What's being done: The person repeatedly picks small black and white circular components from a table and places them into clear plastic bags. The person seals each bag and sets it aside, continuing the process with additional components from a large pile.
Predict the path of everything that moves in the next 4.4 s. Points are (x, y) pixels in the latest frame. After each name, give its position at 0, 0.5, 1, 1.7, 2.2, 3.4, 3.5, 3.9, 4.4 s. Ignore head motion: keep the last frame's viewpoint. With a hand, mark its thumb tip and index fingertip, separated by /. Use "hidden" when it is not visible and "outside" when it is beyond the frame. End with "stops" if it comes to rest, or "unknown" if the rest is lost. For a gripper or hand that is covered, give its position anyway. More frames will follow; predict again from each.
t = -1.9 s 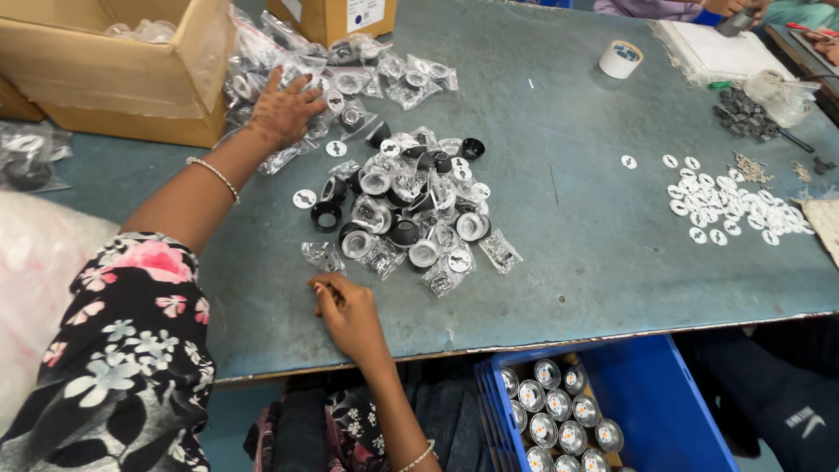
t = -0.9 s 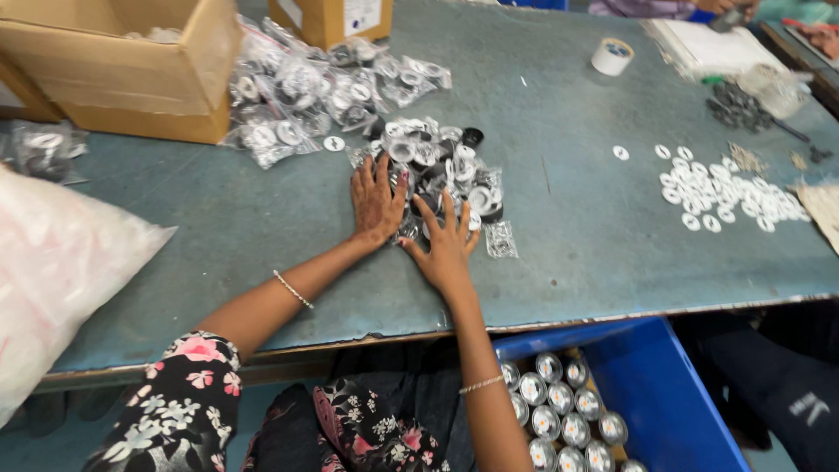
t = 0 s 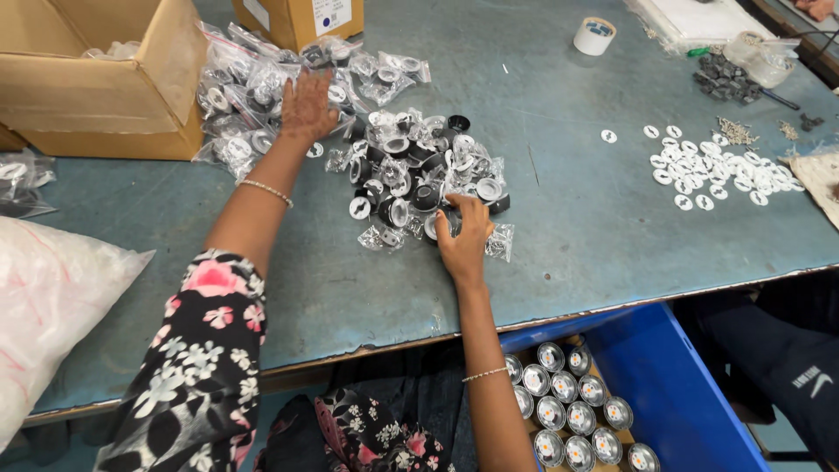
clear zip bag of components: hidden (333, 59) (367, 217) (257, 288) (256, 283) (261, 283) (259, 287) (262, 284) (261, 298)
left hand: (335, 110)/(326, 71) (320, 44)/(312, 49) (338, 196)/(352, 209) (274, 319)/(252, 290) (275, 314)/(271, 298) (288, 303)/(287, 298) (277, 312)/(283, 303) (272, 307)/(274, 299) (249, 308)/(230, 304)
right hand: (438, 215)/(447, 198) (449, 210)/(455, 200) (414, 235)/(397, 233) (293, 267)/(295, 271) (304, 273)/(300, 275) (279, 300)/(280, 307) (282, 300)/(278, 309) (282, 297)/(280, 309) (287, 304)/(291, 319)

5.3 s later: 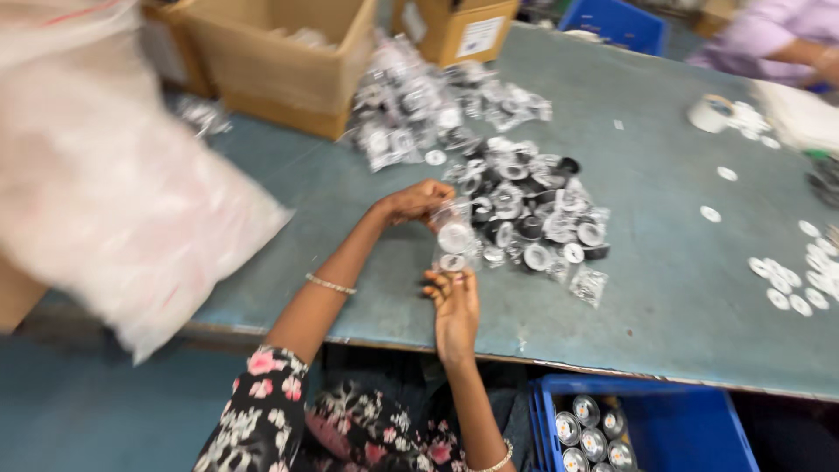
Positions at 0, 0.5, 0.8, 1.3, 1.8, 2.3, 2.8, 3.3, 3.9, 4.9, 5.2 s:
clear zip bag of components: (454, 239) (471, 214) (476, 186) (515, 144) (352, 127) (351, 170) (367, 154) (386, 166) (373, 144) (372, 129) (377, 146)
clear zip bag of components: hidden hidden hidden hidden hidden (393, 120) (418, 119) (426, 130) (426, 156) (408, 98) (428, 122)
left hand: (450, 205)/(443, 207) (444, 199)/(442, 188) (433, 182)/(428, 180) (439, 159)/(435, 165) (347, 109)/(349, 98) (383, 137)/(381, 151) (395, 141)/(398, 145) (408, 150)/(410, 157) (399, 143)/(396, 149) (389, 125)/(385, 131) (399, 128)/(398, 132)
right hand: (459, 276)/(452, 262) (501, 215)/(498, 217) (504, 181)/(507, 179) (539, 154)/(538, 152) (398, 149)/(391, 143) (427, 143)/(429, 133) (442, 152)/(458, 138) (430, 151)/(421, 168) (432, 157)/(429, 176) (430, 154)/(417, 166) (459, 149)/(441, 154)

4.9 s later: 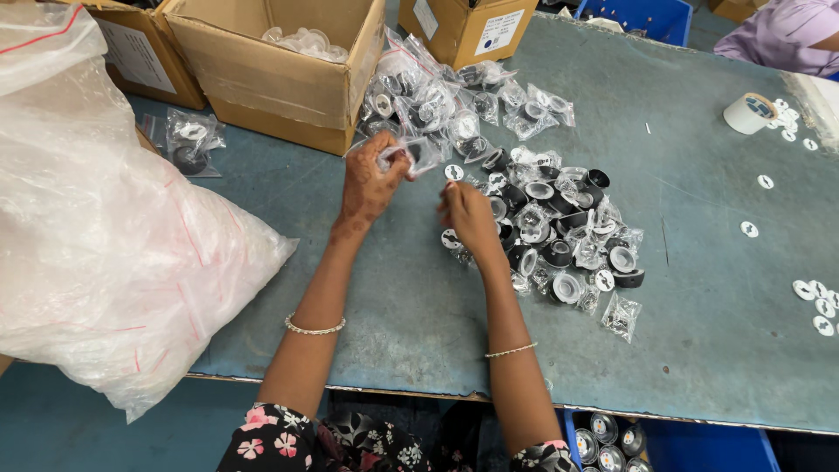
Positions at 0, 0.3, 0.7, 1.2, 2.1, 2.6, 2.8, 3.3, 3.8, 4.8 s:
clear zip bag of components: (387, 159) (393, 175) (425, 197) (408, 182) (378, 156) (393, 177) (392, 174) (402, 185) (394, 158) (411, 182)
clear zip bag of components: (425, 153) (449, 171) (487, 189) (510, 176) (438, 248) (438, 248) (438, 248) (438, 248) (438, 248) (377, 300)
clear zip bag of components: hidden hidden (382, 161) (381, 162) (401, 164) (431, 179) (432, 179) (435, 197) (415, 190) (495, 167)
left hand: (405, 154)/(400, 160) (416, 155)/(415, 159) (436, 203)/(438, 199) (388, 172)/(359, 142) (394, 161)/(385, 158) (417, 186)/(418, 184) (415, 182)/(414, 182) (427, 194)/(424, 189) (407, 160)/(394, 163) (428, 168)/(426, 175)
right hand: (450, 180)/(437, 192) (482, 171)/(463, 177) (523, 163)/(516, 162) (565, 163)/(550, 170) (436, 191)/(445, 178) (439, 183)/(442, 186) (447, 180)/(454, 181) (441, 185)/(436, 199) (432, 198)/(437, 211) (538, 158)/(529, 166)

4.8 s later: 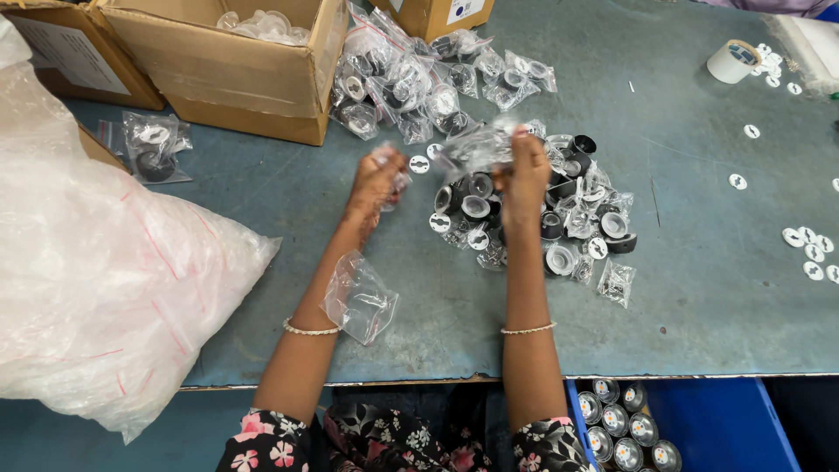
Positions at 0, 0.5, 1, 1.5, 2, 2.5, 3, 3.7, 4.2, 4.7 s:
clear zip bag of components: (389, 170) (410, 184) (378, 162) (357, 174) (399, 200) (392, 198) (389, 202) (399, 209) (398, 206) (389, 198)
clear zip bag of components: (475, 147) (491, 153) (393, 157) (408, 186) hidden hidden hidden hidden hidden hidden
clear zip bag of components: hidden hidden hidden (445, 125) (429, 121) (413, 117) (413, 147) (429, 178) (426, 195) (423, 180)
left hand: (405, 154)/(404, 161) (426, 181)/(420, 182) (386, 140)/(395, 144) (358, 146)/(353, 145) (383, 148)/(392, 160) (394, 152)/(394, 148) (413, 164)/(414, 167) (424, 181)/(421, 178) (416, 172)/(420, 172) (417, 187)/(408, 164)
right hand: (518, 135)/(509, 144) (509, 137)/(514, 145) (397, 200)/(403, 175) (427, 180)/(415, 169) (410, 159)/(391, 156) (439, 104)/(447, 102) (423, 177)/(420, 174) (428, 172)/(424, 179) (432, 172)/(435, 187) (433, 178)/(447, 179)

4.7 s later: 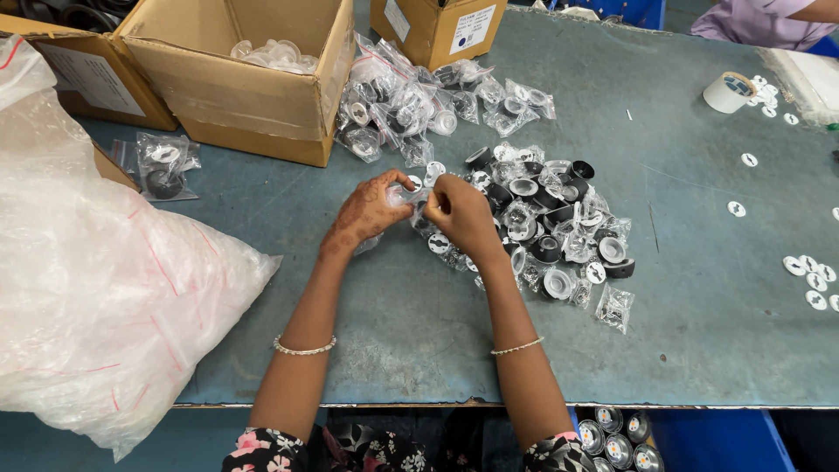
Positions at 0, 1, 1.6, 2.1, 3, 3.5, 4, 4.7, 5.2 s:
clear zip bag of components: (387, 216) (385, 209) (393, 214) (395, 221) (394, 218) (346, 183) (374, 218) (405, 199) (396, 228)
clear zip bag of components: (419, 199) (430, 175) (511, 180) (518, 179) (410, 162) hidden hidden hidden hidden
clear zip bag of components: hidden hidden hidden hidden hidden (366, 134) (406, 182) (420, 185) (415, 182)
left hand: (413, 207)/(406, 184) (389, 165)/(395, 154) (394, 166)/(404, 169) (402, 174)/(411, 179) (389, 169)/(404, 170) (330, 159)/(317, 161) (389, 179)/(387, 191) (417, 198)/(415, 187) (415, 197)/(416, 193)
right hand: (430, 198)/(443, 199) (456, 173)/(442, 176) (538, 157)/(538, 163) (562, 149)/(556, 157) (404, 183)/(398, 180) (368, 155)/(374, 123) (406, 181)/(406, 183) (434, 179)/(435, 183) (419, 189)/(420, 204)

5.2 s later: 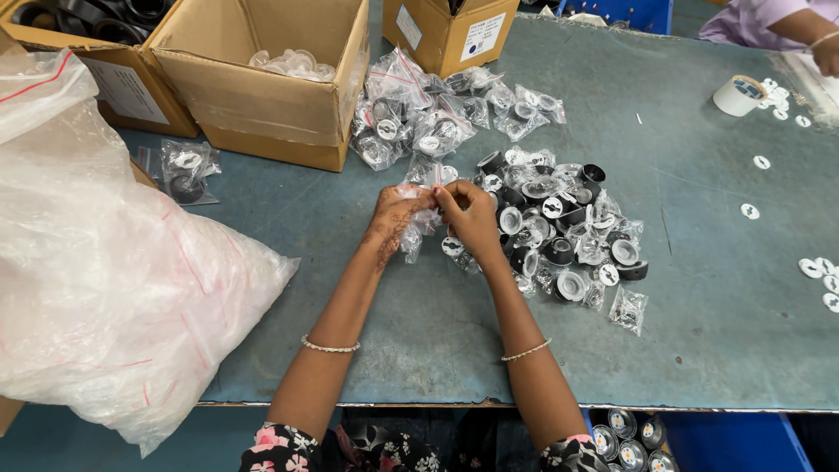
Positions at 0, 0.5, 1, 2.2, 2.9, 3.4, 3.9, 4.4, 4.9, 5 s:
clear zip bag of components: (416, 228) (415, 227) (398, 195) (426, 221) (427, 217) (418, 226) (389, 205) (399, 224) (414, 230) (415, 228)
clear zip bag of components: (434, 184) (438, 186) (428, 190) (561, 202) (430, 165) hidden hidden hidden hidden hidden
clear zip bag of components: hidden hidden hidden (439, 132) (439, 132) (429, 132) (451, 169) (456, 198) (437, 216) (438, 213)
left hand: (434, 198)/(435, 194) (437, 198)/(437, 202) (412, 178)/(399, 182) (428, 179)/(429, 185) (409, 169)/(424, 170) (449, 207)/(423, 180) (393, 178)/(384, 157) (434, 208)/(432, 200) (437, 203)/(438, 202) (435, 200)/(437, 203)
right hand: (438, 190)/(439, 204) (445, 192)/(445, 208) (452, 189)/(441, 206) (590, 165)/(587, 155) (448, 164)/(441, 154) (426, 129)/(451, 122) (442, 189)/(462, 142) (461, 213)/(461, 178) (445, 194)/(446, 203) (448, 191)/(447, 208)

